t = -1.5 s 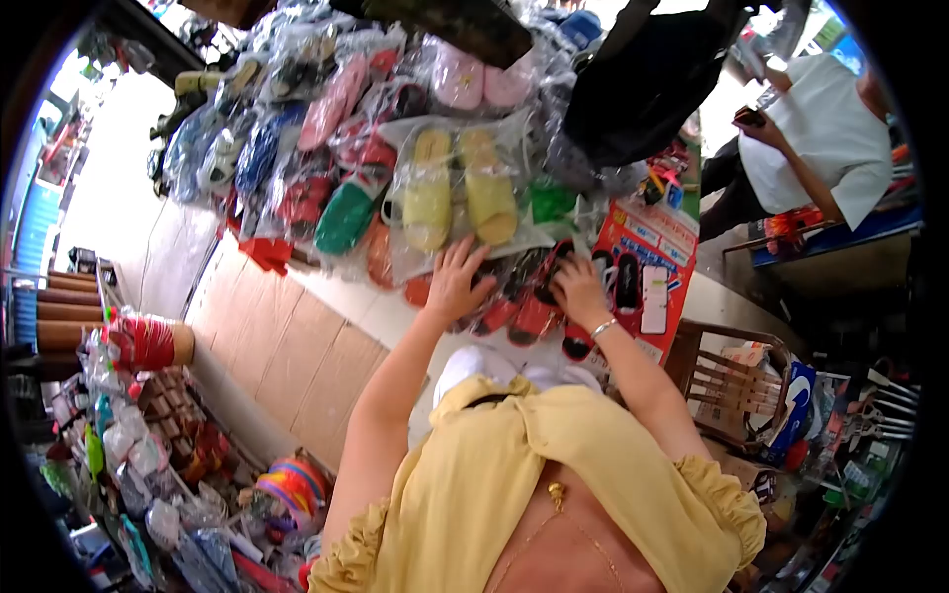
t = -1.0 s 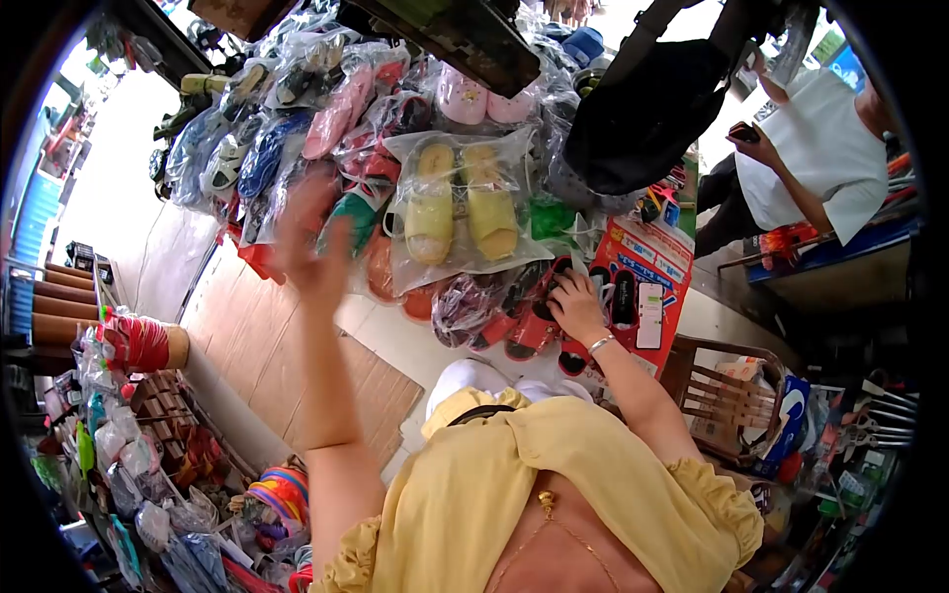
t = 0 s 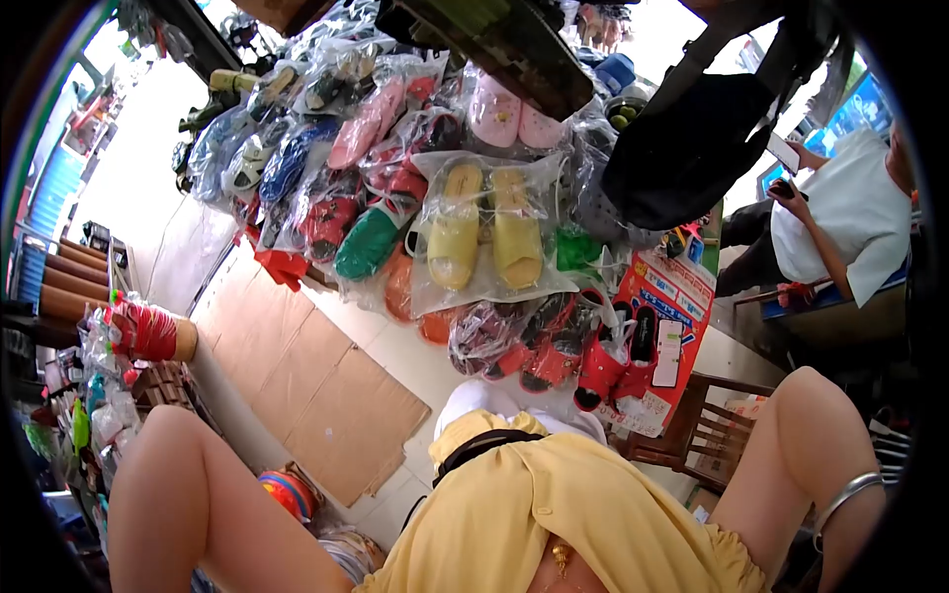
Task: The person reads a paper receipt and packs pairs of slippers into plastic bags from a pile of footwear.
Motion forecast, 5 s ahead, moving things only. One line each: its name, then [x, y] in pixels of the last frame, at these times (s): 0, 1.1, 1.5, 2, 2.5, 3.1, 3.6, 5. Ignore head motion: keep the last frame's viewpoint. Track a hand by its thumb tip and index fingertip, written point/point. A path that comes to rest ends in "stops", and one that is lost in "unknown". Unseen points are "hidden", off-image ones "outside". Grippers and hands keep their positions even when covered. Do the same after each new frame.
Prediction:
bagged yellow slippers: [485, 227] [469, 219] stops
bagged green slippers: [374, 237] [373, 241] [386, 255] [373, 239] stops
right hand: [766, 453]/[796, 472] [444, 229]/[445, 206] [438, 222]/[441, 208] [387, 202]/[382, 162] [365, 184]/[366, 150] [335, 164]/[337, 138] [281, 150]/[288, 129] [294, 160]/[289, 138]

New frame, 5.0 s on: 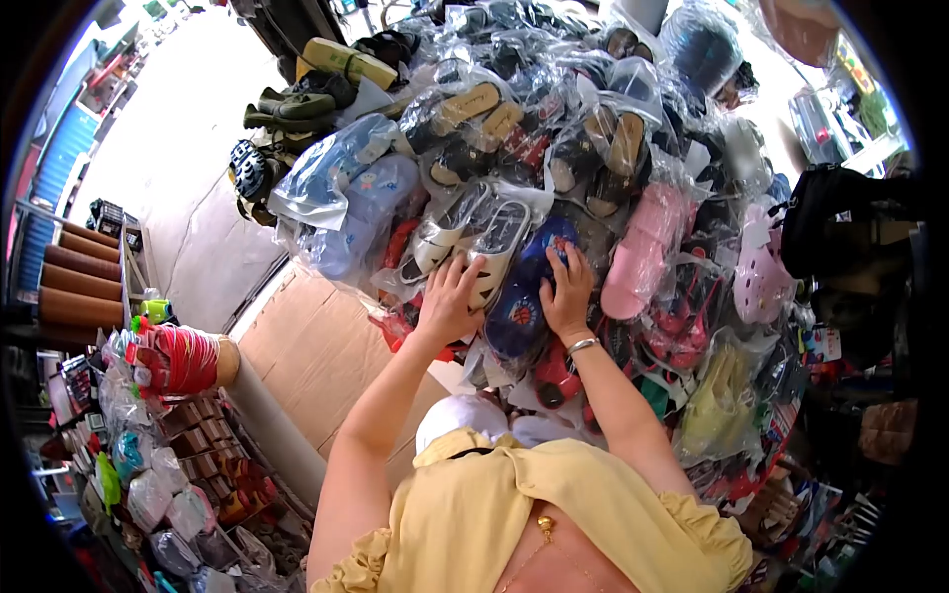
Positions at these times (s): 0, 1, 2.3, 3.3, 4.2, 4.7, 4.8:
bagged white and black slides: [472, 242] [443, 221] [443, 221] [450, 230] [465, 240] stops
left hand: [479, 309]/[481, 257] [136, 125]/[147, 40] [340, 166]/[339, 142] [381, 216]/[378, 185] [380, 217]/[379, 184] [369, 260]/[366, 227] [363, 288]/[359, 258]
right hand: [545, 280]/[548, 249] [657, 99]/outside [503, 214]/[520, 182] [459, 233]/[462, 234] [406, 227]/[416, 222] [401, 250]/[406, 235] [396, 255]/[402, 238]

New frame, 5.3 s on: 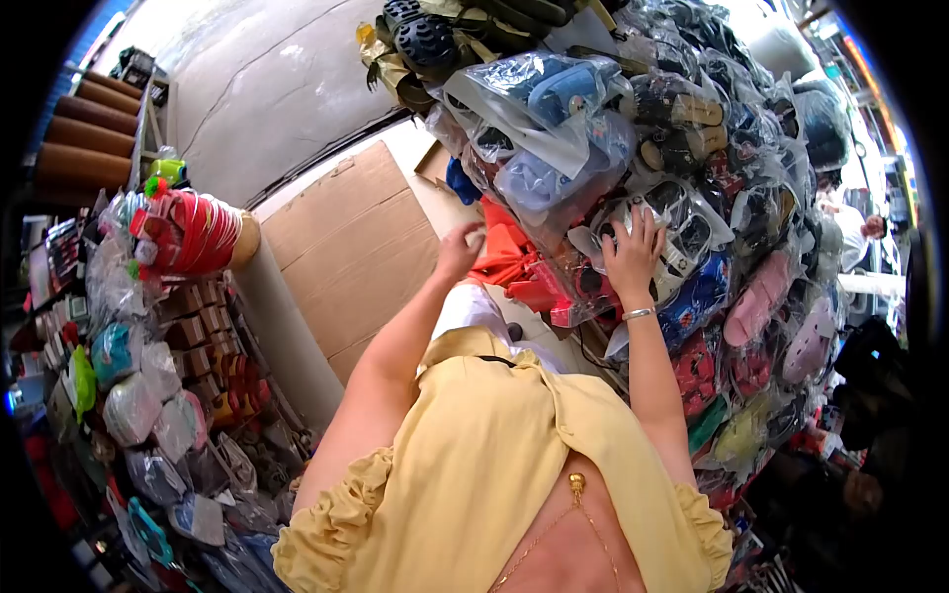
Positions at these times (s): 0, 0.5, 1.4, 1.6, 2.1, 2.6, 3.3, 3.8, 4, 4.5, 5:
blue cloth: [463, 181] [459, 178] [449, 170] [582, 154] [622, 121] [606, 85] [630, 150] [638, 174] [623, 180] [781, 221] [717, 262]
left hand: [482, 236]/[480, 223] [444, 163]/[444, 153] [452, 115]/[487, 119] [534, 74]/[546, 68] [561, 123]/[570, 85] [542, 126]/[563, 95] [546, 104]/[571, 88] [568, 101]/[587, 88] [567, 114]/[590, 99] [626, 209]/[655, 195] [616, 256]/[656, 230]
right hand: [607, 238]/[615, 221] [601, 241]/[615, 224] [459, 157]/[507, 116] [611, 150]/[652, 118] [597, 74]/[614, 46] [587, 46]/[592, 29] [610, 117]/[628, 93] [646, 141]/[659, 125] [604, 159]/[606, 138] [806, 236]/[827, 215] [709, 216]/[715, 204]

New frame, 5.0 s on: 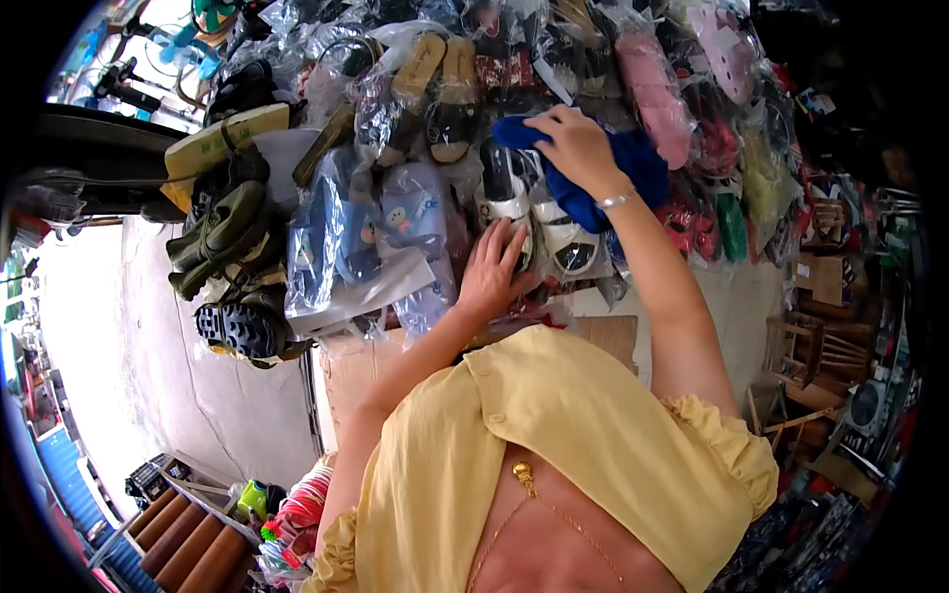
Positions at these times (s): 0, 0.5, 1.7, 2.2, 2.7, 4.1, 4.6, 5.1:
blue cloth: [593, 166] [604, 170] [593, 168] [595, 171] [589, 161] [541, 167] [532, 169] [539, 168]
bagged tan and black slides: [426, 98] [426, 98] [424, 68] [429, 106] [431, 105] [434, 91] stops
yellowed power strip: [323, 144] [323, 144] [323, 144] [323, 144] [323, 144] [330, 136] [160, 189] [186, 217]
white paper receipt: [285, 160] [285, 160] [285, 160] [285, 160] [285, 160] [285, 160] [285, 160] [304, 149]
left hand: [525, 273]/[523, 222] [525, 277]/[521, 228] [403, 112]/[397, 99] [401, 132]/[405, 134] [415, 159]/[383, 141] [318, 162]/[311, 148] [143, 213]/[146, 201] [280, 141]/[278, 117]
right hand: [540, 143]/[529, 128] [555, 156]/[543, 136] [514, 168]/[509, 146] [514, 168]/[509, 144] [517, 136]/[513, 106] [447, 194]/[423, 171] stops

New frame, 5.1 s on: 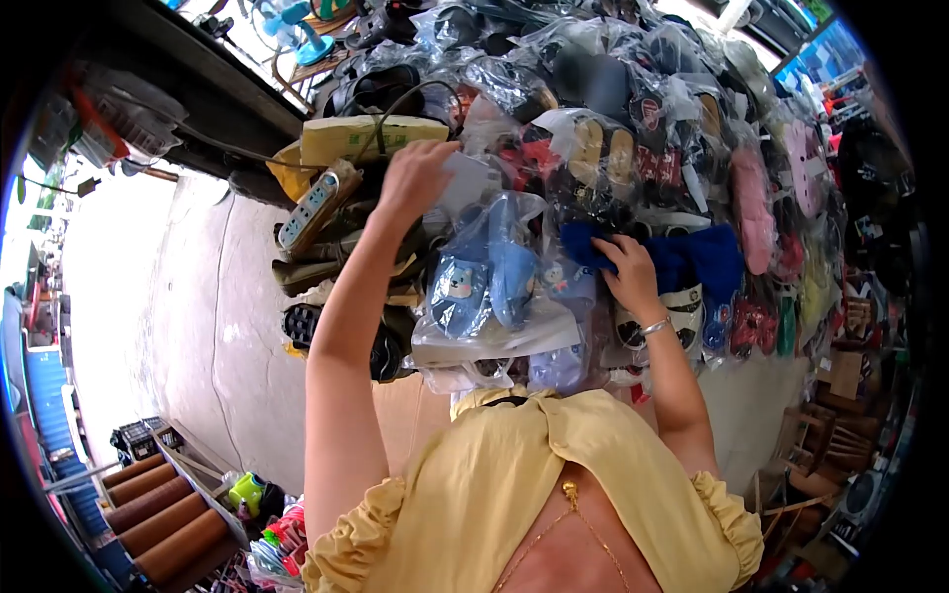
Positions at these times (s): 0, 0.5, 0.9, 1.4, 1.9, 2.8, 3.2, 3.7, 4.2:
white paper receipt: [464, 181] [473, 114] [575, 218] [718, 333] [785, 388] [847, 360] [849, 346] [849, 297] [844, 286]
left hand: [455, 167]/[459, 142] [425, 92]/[423, 91] [551, 209]/[550, 204] [742, 341]/[736, 320] [802, 373]/[804, 367] [849, 344]/[849, 326] [858, 333]/[857, 333] [855, 293]/[854, 289] [842, 297]/[841, 289]
right hand: [604, 268]/[594, 239] [580, 255]/[599, 209] [611, 236]/[603, 215] [749, 364]/[757, 334] [806, 403]/[807, 397] [862, 362]/[861, 360] [866, 340]/[865, 340] [858, 303]/[856, 298] [854, 288]/[851, 284]

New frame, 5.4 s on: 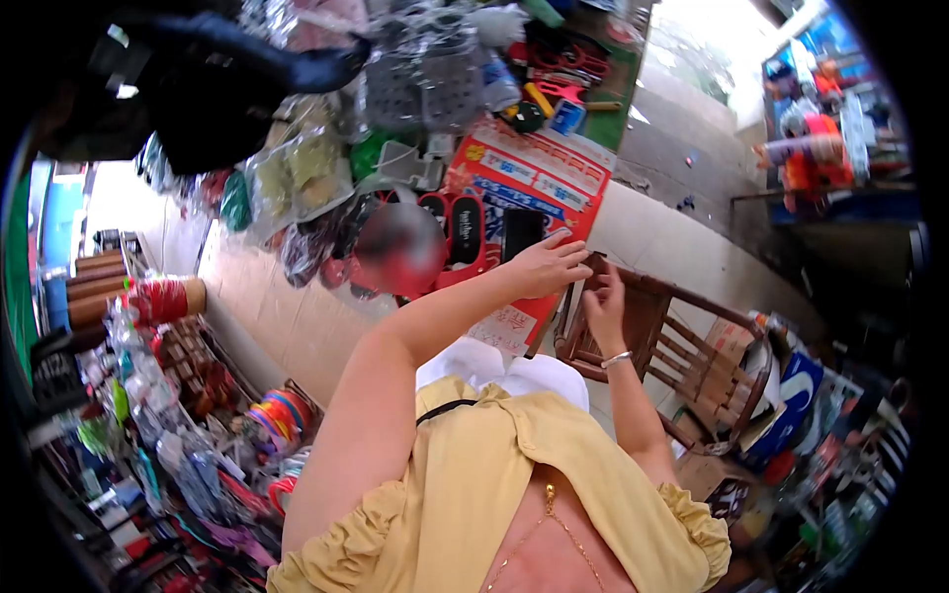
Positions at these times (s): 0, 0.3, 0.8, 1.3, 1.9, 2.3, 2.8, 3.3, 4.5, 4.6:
bagged yellow slippers: [297, 175] [297, 175] [278, 162] [259, 174] [230, 157] [199, 162] stops
bagged green slippers: [236, 202] [236, 202] [236, 202] [236, 202] [230, 188] [206, 198] stops
bagged pink slides: [228, 99] [228, 99] [228, 99] [228, 99] [228, 99] [226, 97] [236, 94] [221, 92] [192, 124] [189, 115]
bagged red and black sandals: [244, 128] [244, 128] [244, 128] [244, 128] [244, 128] [247, 116] [246, 113] [205, 122] stops
left hand: [556, 287]/[580, 273] [385, 249]/[378, 219] [272, 213]/[263, 196] [261, 216]/[256, 194] [233, 216]/[229, 191] [218, 130]/[211, 113] [221, 120]/[224, 106] [209, 106]/[222, 103] [184, 116]/[186, 113] [181, 126]/[182, 124]
right hand: [587, 293]/[607, 263] [494, 227]/[489, 204] [322, 180]/[354, 164] [335, 207]/[349, 182] [263, 177]/[262, 167] [246, 124]/[270, 100] [250, 122]/[264, 103] [202, 125]/[205, 100] [185, 162]/[182, 154] [187, 157]/[184, 148]

